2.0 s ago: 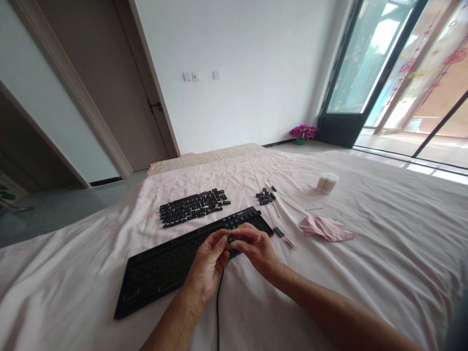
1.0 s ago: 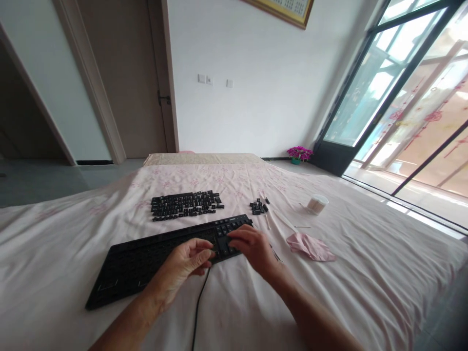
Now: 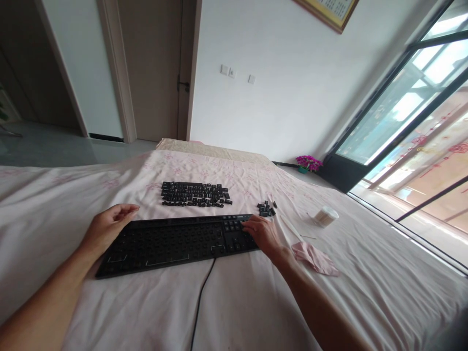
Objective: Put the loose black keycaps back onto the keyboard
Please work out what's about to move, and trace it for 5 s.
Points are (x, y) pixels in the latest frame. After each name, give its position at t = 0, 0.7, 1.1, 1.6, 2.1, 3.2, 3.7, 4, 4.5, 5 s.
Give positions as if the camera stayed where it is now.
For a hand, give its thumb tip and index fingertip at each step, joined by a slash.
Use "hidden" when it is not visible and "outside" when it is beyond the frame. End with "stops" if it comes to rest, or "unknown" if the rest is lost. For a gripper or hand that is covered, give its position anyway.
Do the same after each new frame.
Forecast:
right hand: (245, 227)/(242, 226) (247, 229)/(242, 229) (249, 235)/(240, 225) (246, 227)/(242, 230) (247, 227)/(242, 226) (251, 238)/(240, 225) (245, 229)/(242, 229) (248, 227)/(244, 225) (245, 227)/(242, 228) (246, 230)/(242, 228)

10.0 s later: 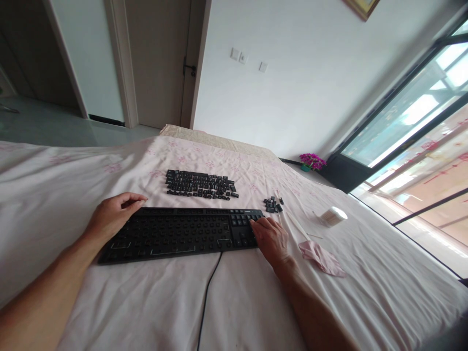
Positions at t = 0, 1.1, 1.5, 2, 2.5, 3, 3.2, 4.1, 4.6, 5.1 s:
left hand: (143, 202)/(144, 200) (143, 203)/(144, 200) (143, 202)/(143, 200) (143, 202)/(144, 200) (143, 202)/(144, 200) (143, 202)/(144, 200) (143, 202)/(144, 200) (142, 202)/(143, 200) (141, 201)/(146, 200) (253, 209)/(255, 208)
right hand: (253, 224)/(250, 224) (256, 225)/(249, 224) (253, 223)/(251, 223) (255, 224)/(250, 219) (255, 223)/(250, 220) (253, 223)/(248, 223) (253, 224)/(248, 226) (258, 231)/(246, 224) stops

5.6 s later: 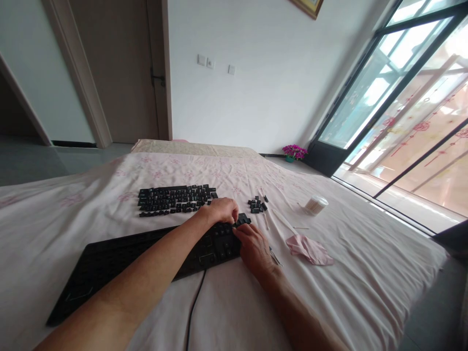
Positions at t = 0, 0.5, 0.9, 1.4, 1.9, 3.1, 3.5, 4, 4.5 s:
left hand: (232, 224)/(236, 221) (232, 227)/(236, 220) (235, 232)/(239, 217) (235, 232)/(238, 217) (234, 228)/(237, 216) (233, 220)/(235, 208) (182, 209)/(186, 199) (85, 226)/(88, 220) (84, 230)/(87, 225)
right hand: (244, 241)/(231, 234) (245, 241)/(231, 235) (246, 240)/(230, 234) (243, 239)/(231, 235) (242, 239)/(230, 234) (247, 237)/(232, 229) (240, 229)/(231, 225) stops

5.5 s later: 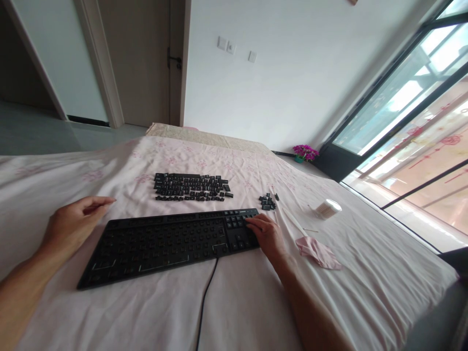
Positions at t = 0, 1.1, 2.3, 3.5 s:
right hand: (250, 223)/(245, 220) (249, 224)/(243, 221) (257, 232)/(243, 222) (252, 216)/(250, 209)

